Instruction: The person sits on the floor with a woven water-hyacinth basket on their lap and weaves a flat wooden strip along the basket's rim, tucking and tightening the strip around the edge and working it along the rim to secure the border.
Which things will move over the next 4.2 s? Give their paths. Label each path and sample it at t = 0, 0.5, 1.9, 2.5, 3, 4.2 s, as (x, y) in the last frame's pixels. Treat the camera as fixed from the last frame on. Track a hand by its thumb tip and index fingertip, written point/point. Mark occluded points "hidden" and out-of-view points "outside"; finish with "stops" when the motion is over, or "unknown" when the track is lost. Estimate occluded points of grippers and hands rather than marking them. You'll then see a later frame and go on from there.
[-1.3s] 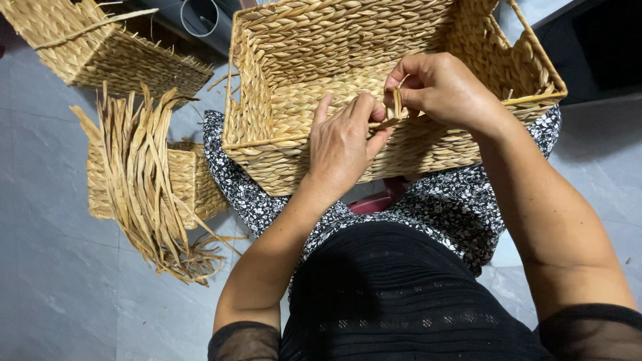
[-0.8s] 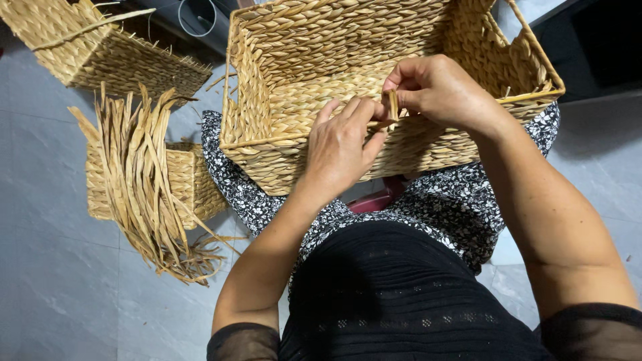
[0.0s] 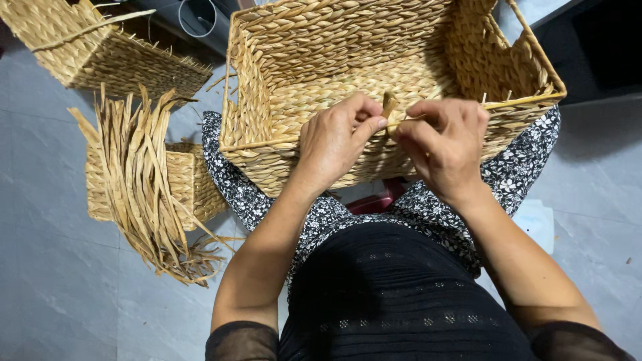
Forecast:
flat tan weaving strip: (389, 108) (417, 163) (397, 94) (400, 101) (404, 120) (405, 127)
left hand: (386, 117)/(375, 112) (383, 140)/(385, 126) (397, 125)/(391, 121) (395, 134)/(385, 124) (396, 130)/(389, 125) (403, 128)/(399, 126)
right hand: (398, 136)/(404, 131) (451, 197)/(458, 198) (400, 70)/(396, 59) (403, 90)/(398, 85) (404, 113)/(398, 106) (432, 111)/(441, 99)

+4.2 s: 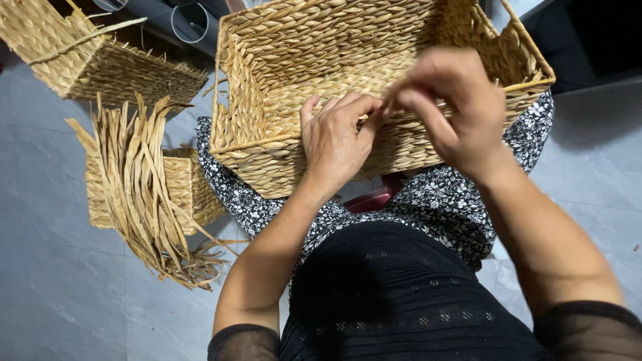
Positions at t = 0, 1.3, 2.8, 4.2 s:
flat tan weaving strip: (384, 108) (386, 91) (423, 123) (401, 100)
left hand: (386, 112)/(382, 111) (387, 120)/(374, 109) (391, 116)/(393, 106) (403, 120)/(388, 102)
right hand: (410, 90)/(417, 76) (394, 82)/(394, 74) (457, 141)/(462, 141) (406, 93)/(406, 84)

